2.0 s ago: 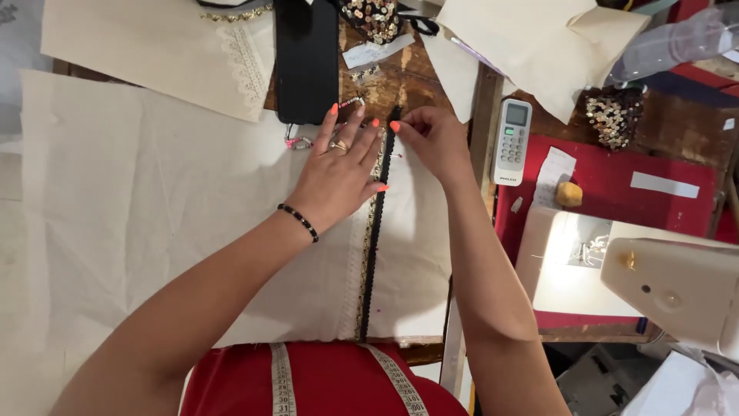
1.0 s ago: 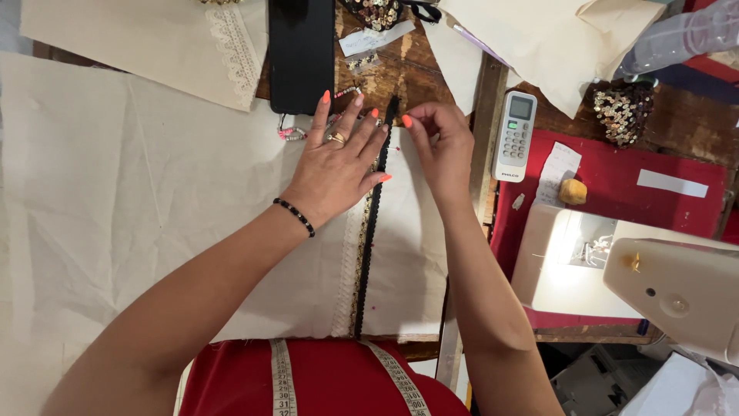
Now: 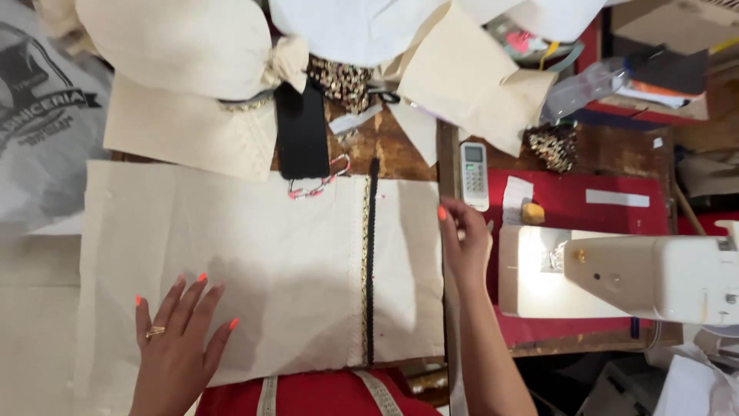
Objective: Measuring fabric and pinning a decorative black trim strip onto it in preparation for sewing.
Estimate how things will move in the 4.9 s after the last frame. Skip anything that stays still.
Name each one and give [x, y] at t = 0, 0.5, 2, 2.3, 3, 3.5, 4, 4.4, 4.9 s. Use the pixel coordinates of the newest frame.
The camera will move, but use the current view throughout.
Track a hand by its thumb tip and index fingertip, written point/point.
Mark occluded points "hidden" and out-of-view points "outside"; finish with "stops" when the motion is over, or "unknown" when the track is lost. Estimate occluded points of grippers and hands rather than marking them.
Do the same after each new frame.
cream fabric panel: [263, 275] [263, 275] [263, 275] [263, 275] [263, 275] [264, 267] [261, 261] [269, 260] [269, 260]
yellow and white measuring tape: [267, 396] [267, 396] [267, 396] [267, 396] [267, 396] [267, 396] [267, 396] [267, 396] outside
large sequined pincushion: [339, 84] [339, 84] [345, 97] [343, 99] [355, 107] stops
left hand: [231, 320]/[220, 290] [216, 320]/[203, 301] [216, 317]/[204, 299] [216, 318]/[204, 300] [150, 313]/[134, 293] [107, 321]/[60, 290] [95, 341]/[67, 312] outside/[186, 393] outside
right hand: [442, 211]/[442, 203] [413, 138]/[410, 132] [376, 72]/[369, 67] [354, 95]/[355, 83] [402, 181]/[404, 171] [429, 326]/[443, 306] [430, 333]/[447, 323] [365, 404]/[365, 374] outside

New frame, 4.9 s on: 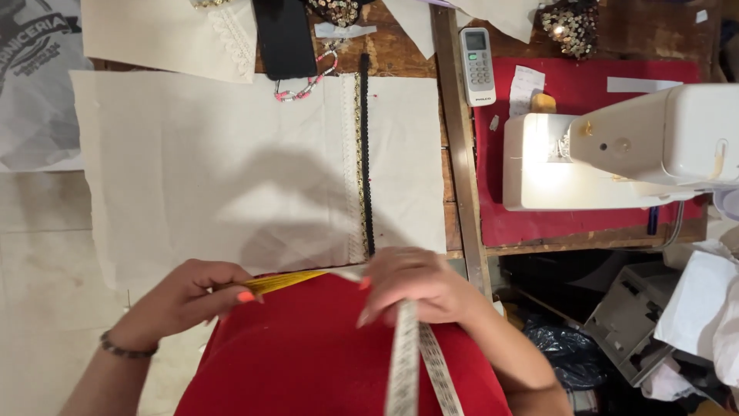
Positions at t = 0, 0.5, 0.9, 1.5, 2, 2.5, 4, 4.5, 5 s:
yellow and white measuring tape: [404, 324] [494, 275] [422, 251] [346, 266] [383, 282] [395, 222] [397, 208] stops
left hand: [249, 291]/[250, 308] [385, 241]/[375, 265] [398, 260]/[386, 281] [283, 291]/[295, 265] [390, 313]/[401, 242] [348, 222]/[347, 223] [356, 211]/[349, 217] stops
right hand: [387, 317]/[369, 318] [482, 234]/[468, 219] [456, 253]/[440, 232] [427, 276]/[413, 258] [416, 281]/[397, 280] [442, 224]/[446, 211] [438, 233]/[437, 215] stops

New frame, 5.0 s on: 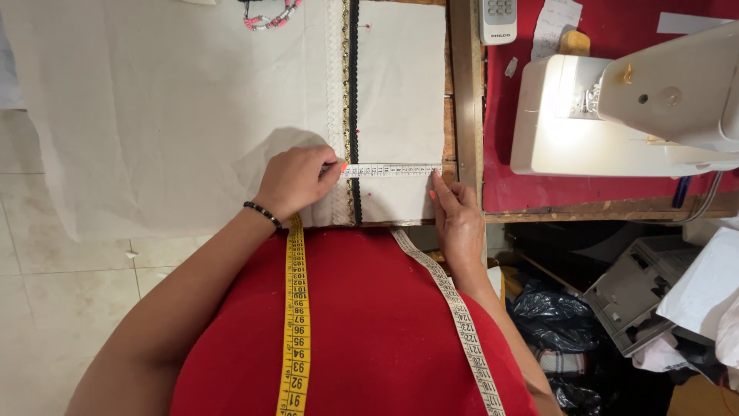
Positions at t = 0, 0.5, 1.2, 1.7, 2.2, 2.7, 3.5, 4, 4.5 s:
cream fabric panel: [245, 113] [245, 113] [227, 131] [209, 120] [214, 122] [261, 124] [262, 111] stops
black trim strip: [354, 106] [354, 106] [288, 92] [295, 109] [337, 107] [371, 110] [362, 106] stops
yellow and white measuring tape: [383, 171] [324, 176] hidden outside [20, 175] [20, 175] outside outside outside
left hand: [340, 169]/[332, 173] [334, 169]/[335, 162] outside [91, 166]/[54, 118] [96, 160]/[65, 101] [150, 158]/[121, 102] [213, 174]/[201, 148] [96, 239]/[107, 204] [87, 171]/[102, 188]
right hand: [437, 197]/[435, 175] [399, 210]/[398, 212] [127, 289]/[76, 301] [161, 188]/[174, 153] [416, 109]/[440, 107] [447, 107]/[484, 90] [183, 160]/[206, 145] [99, 230]/[118, 222] [208, 171]/[217, 170]

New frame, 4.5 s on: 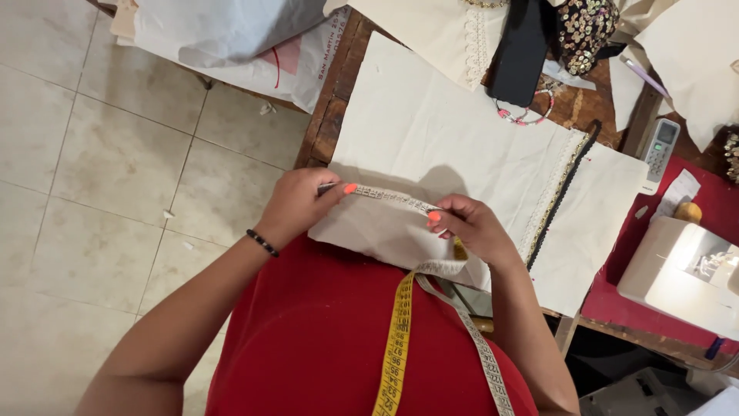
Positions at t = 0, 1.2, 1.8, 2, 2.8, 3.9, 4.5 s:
yellow and white measuring tape: [393, 198] [412, 195] [429, 200] [447, 205] [453, 208] [462, 208] [633, 267]
left hand: [353, 185]/[341, 197] [386, 234]/[379, 185] [400, 247]/[402, 196] [405, 255]/[405, 196] [399, 248]/[405, 196] [400, 242]/[413, 202] [454, 224]/[443, 228]
right hand: [432, 216]/[431, 214] [435, 202]/[439, 200] [433, 204]/[439, 203] [432, 203]/[440, 202] [435, 203]/[443, 204] [435, 204]/[444, 203] [521, 266]/[520, 266]

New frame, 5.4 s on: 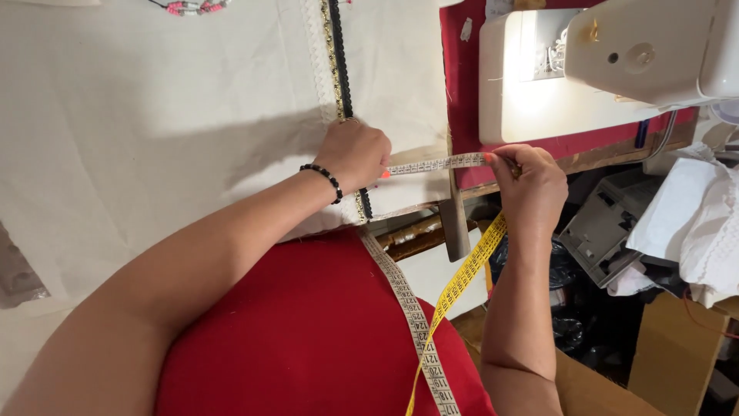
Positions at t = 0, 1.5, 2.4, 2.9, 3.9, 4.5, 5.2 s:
yellow and white measuring tape: [439, 164] [425, 163] [179, 211] [115, 222] [119, 218] [147, 209] [171, 203]
left hand: [377, 165]/[377, 172] [360, 154]/[361, 159] [100, 222]/[99, 214] [99, 258]/[70, 234] [132, 271]/[72, 234] [162, 256]/[137, 218] [167, 268]/[147, 218]
right hand: [490, 155]/[497, 156] [463, 157]/[476, 156] [240, 210]/[245, 201] [169, 209]/[176, 202] [171, 207]/[183, 197] [166, 208]/[181, 196] [221, 201]/[233, 185]

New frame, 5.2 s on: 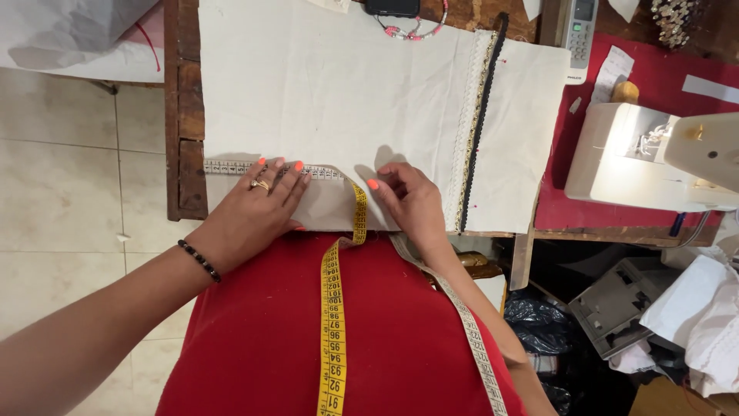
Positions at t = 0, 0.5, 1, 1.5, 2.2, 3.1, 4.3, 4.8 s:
yellow and white measuring tape: [327, 173] [316, 172] [312, 172] [314, 173] [316, 172] stops
right hand: [373, 183]/[383, 173] [349, 185]/[357, 172] [333, 176]/[329, 167] [335, 175]/[330, 166] [336, 177]/[332, 168] [460, 57]/[462, 44] [358, 184]/[364, 170] [338, 193]/[341, 174]

